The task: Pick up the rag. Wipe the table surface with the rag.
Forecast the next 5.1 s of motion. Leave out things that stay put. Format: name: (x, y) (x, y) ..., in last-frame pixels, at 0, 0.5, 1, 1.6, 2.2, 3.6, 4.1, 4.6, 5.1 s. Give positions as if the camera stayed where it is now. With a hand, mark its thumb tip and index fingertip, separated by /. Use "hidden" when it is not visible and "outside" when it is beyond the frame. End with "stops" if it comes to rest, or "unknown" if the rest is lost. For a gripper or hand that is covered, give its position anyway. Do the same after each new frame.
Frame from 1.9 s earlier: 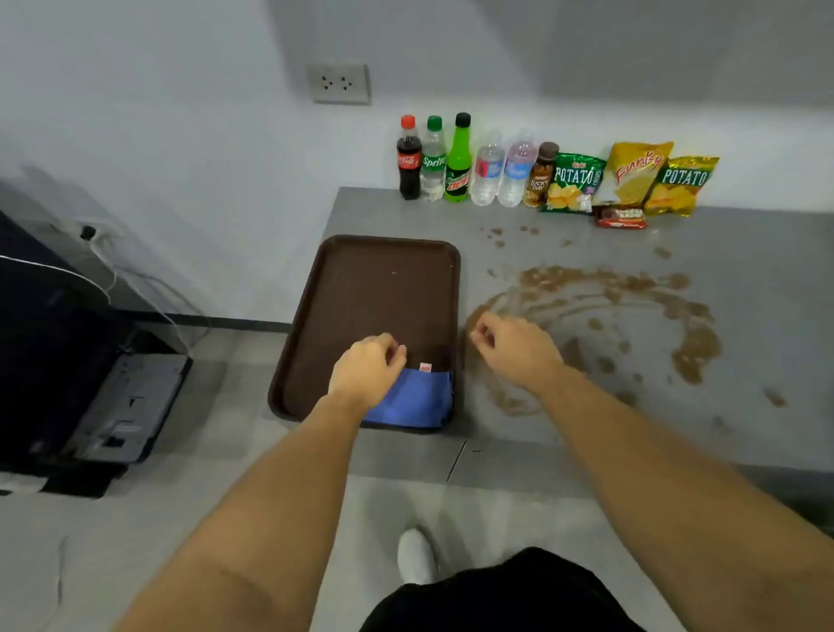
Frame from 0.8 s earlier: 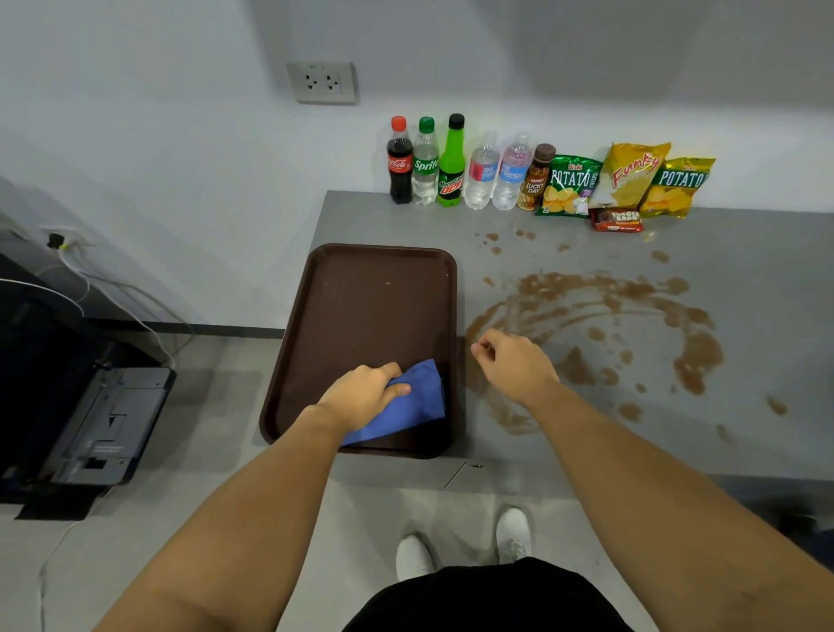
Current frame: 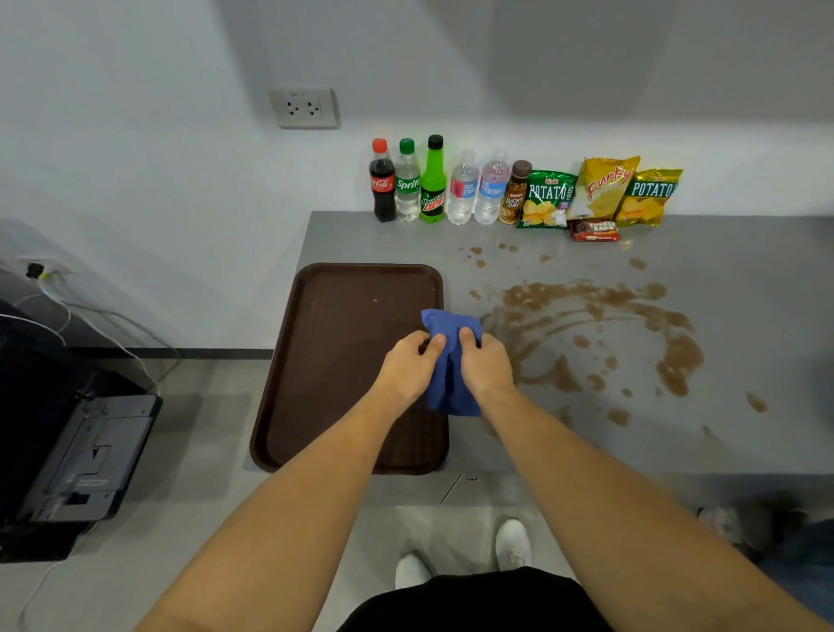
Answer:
blue rag: (451, 361) (482, 397) (488, 398) (479, 381) (491, 352) (519, 353) (515, 412) (542, 345) (553, 410)
left hand: (440, 334)/(439, 357) (431, 348)/(437, 372) (427, 334)/(435, 355) (425, 328)/(424, 351) (424, 331)/(423, 354) (435, 337)/(434, 361) (477, 334)/(470, 358) (490, 349)/(486, 367) (496, 351)/(491, 369)
right hand: (466, 328)/(462, 346) (491, 360)/(490, 378) (491, 372)/(511, 369) (464, 395)/(469, 359) (476, 355)/(482, 328) (498, 356)/(511, 328) (492, 419)/(498, 383) (521, 349)/(531, 322) (529, 420)/(538, 382)

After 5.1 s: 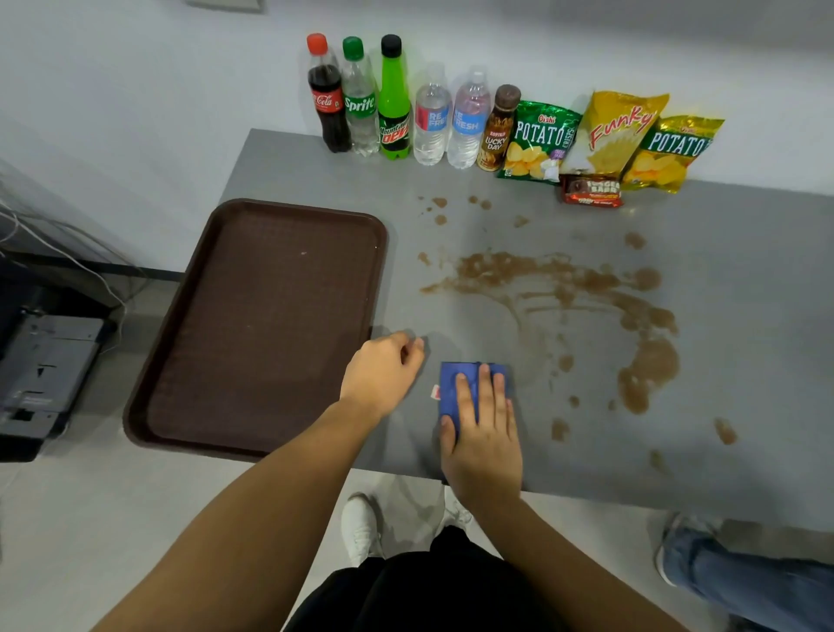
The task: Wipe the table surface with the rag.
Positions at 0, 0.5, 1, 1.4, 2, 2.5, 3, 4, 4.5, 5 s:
blue rag: (473, 417) (500, 354) (517, 419) (489, 344) (532, 374) (465, 330) (540, 373) (542, 384) (477, 346) (479, 344)
left hand: (420, 338)/(409, 360) (427, 349)/(420, 366) (426, 360)/(414, 331) (423, 361)/(409, 325) (424, 360)/(409, 325) (408, 366)/(405, 331) (410, 363)/(406, 329) (411, 360)/(407, 330) (413, 359)/(409, 329) (436, 340)/(430, 315)
right hand: (450, 419)/(471, 376) (481, 353)/(499, 318) (496, 423)/(515, 384) (468, 345)/(479, 309) (509, 378)/(530, 339) (446, 325)/(459, 292) (519, 371)/(545, 337) (519, 385)/(540, 349) (457, 345)/(466, 308) (498, 330)/(504, 303)

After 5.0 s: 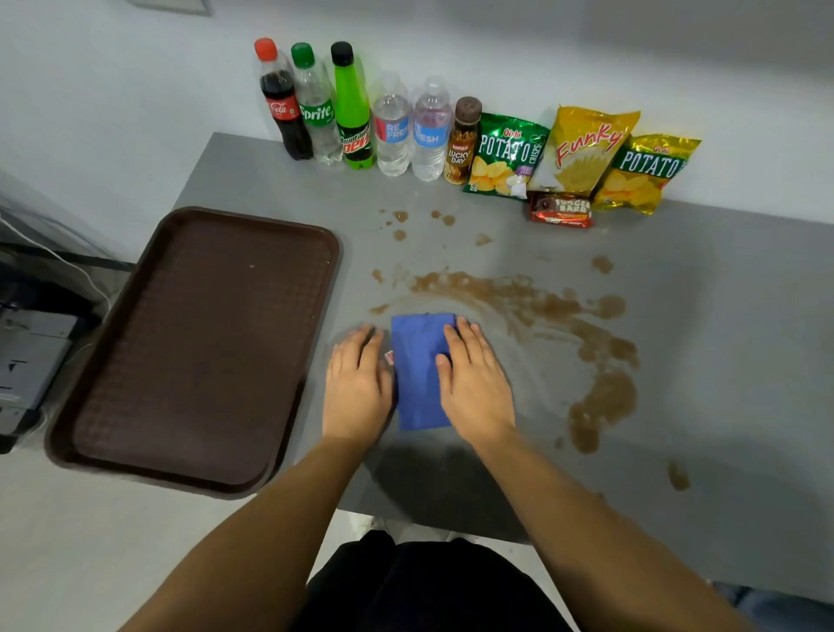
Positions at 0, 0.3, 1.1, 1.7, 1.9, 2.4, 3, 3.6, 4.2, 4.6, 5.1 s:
blue rag: (425, 370) (427, 367) (385, 300) (387, 357) (372, 337) (423, 264) (392, 263) (446, 264) (385, 251) (461, 259) (400, 292)
left hand: (378, 366)/(375, 338) (462, 347)/(444, 312) (407, 297)/(391, 260) (415, 359)/(406, 318) (399, 335)/(389, 298) (447, 263)/(446, 229) (415, 261)/(404, 228) (468, 263)/(473, 232) (408, 243)/(398, 213) (483, 259)/(490, 230) (422, 290)/(420, 258)
right hand: (444, 357)/(454, 328) (478, 371)/(484, 339) stops

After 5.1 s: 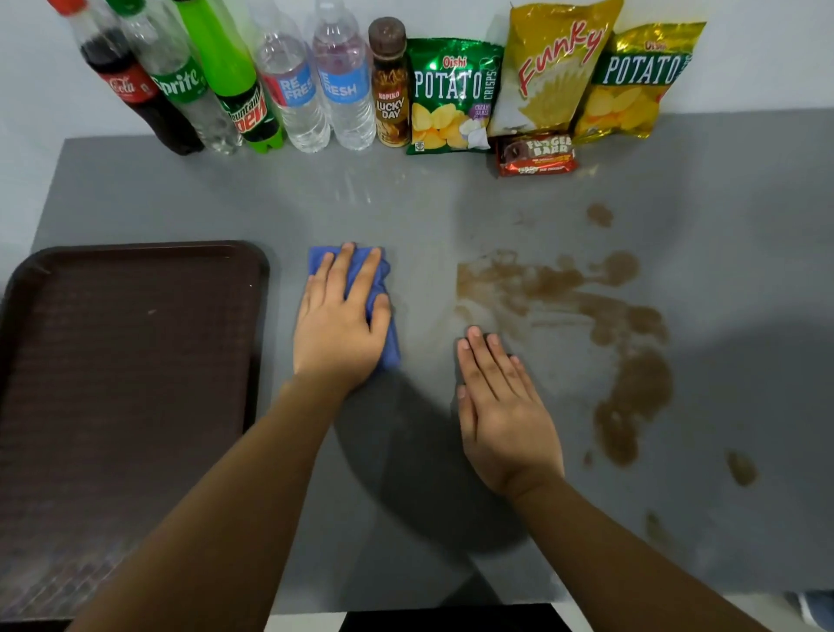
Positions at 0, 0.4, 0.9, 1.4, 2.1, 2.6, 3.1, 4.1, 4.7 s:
blue rag: (351, 306) (424, 257) (436, 281) (431, 272) (525, 295) (435, 329) (519, 320) (545, 372) (529, 466)
left hand: (378, 298)/(368, 256) (452, 248)/(449, 205) (453, 272)/(444, 230) (369, 299)/(347, 265) (368, 301)/(347, 263) (368, 303)/(347, 265) (368, 302)/(347, 265) (368, 303)/(347, 265) (375, 385)/(356, 344)
right hand: (468, 389)/(469, 342) (468, 388)/(469, 342) (479, 385)/(473, 353) (393, 266)/(416, 220) (498, 295)/(519, 252) (408, 334)/(419, 288) (488, 322)/(508, 275) (515, 370)/(538, 323) (496, 477)/(511, 420)

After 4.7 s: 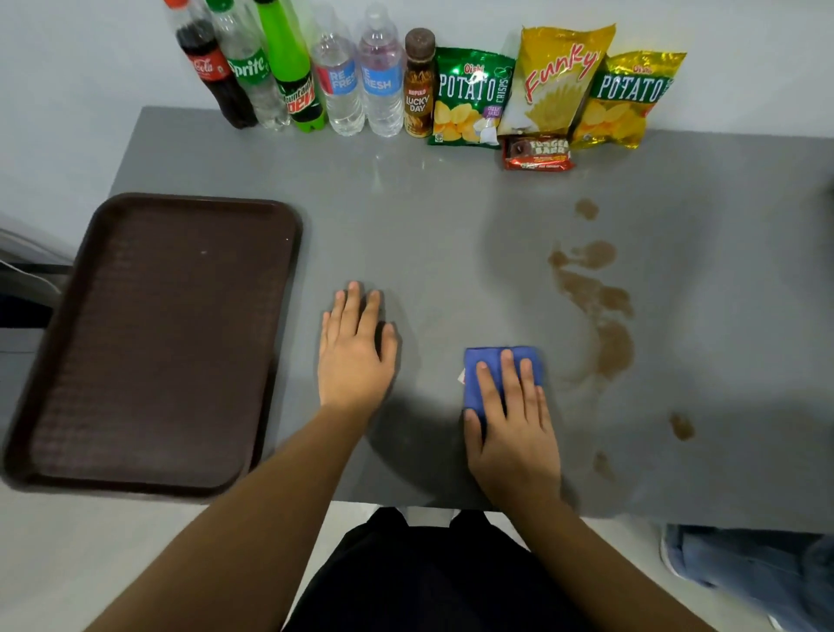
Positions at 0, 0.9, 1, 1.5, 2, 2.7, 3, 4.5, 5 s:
blue rag: (503, 404) (542, 404) (535, 389) (592, 385) (553, 390) (611, 424) (639, 391) (653, 388) (562, 327)
right hand: (475, 411)/(492, 366) (516, 406)/(538, 365) (508, 393)/(526, 349) (564, 382)/(590, 342) (525, 392)/(543, 349) (579, 424)/(609, 383) (610, 388)/(632, 346) (622, 384)/(651, 347) (536, 322)/(551, 285)

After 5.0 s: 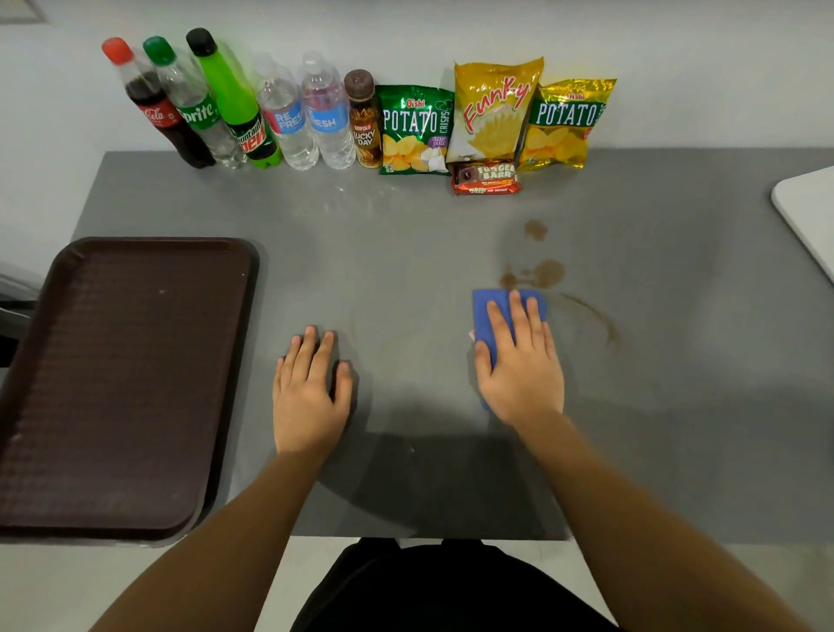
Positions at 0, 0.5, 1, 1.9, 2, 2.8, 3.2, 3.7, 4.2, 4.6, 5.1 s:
blue rag: (512, 348) (593, 340) (492, 317) (501, 340) (490, 310) (524, 330) (472, 276) (575, 304) (466, 327) (561, 312) (496, 427)
left hand: (338, 367)/(324, 337) (378, 324)/(357, 288) stops
right hand: (486, 345)/(501, 307) (564, 337)/(591, 301) (465, 315)/(480, 280) (472, 341)/(494, 303) (462, 311)/(479, 275) (496, 331)/(520, 297) (446, 272)/(461, 240) (546, 299)/(572, 268) (442, 327)/(453, 291) (535, 308)/(558, 273) (465, 431)/(485, 385)

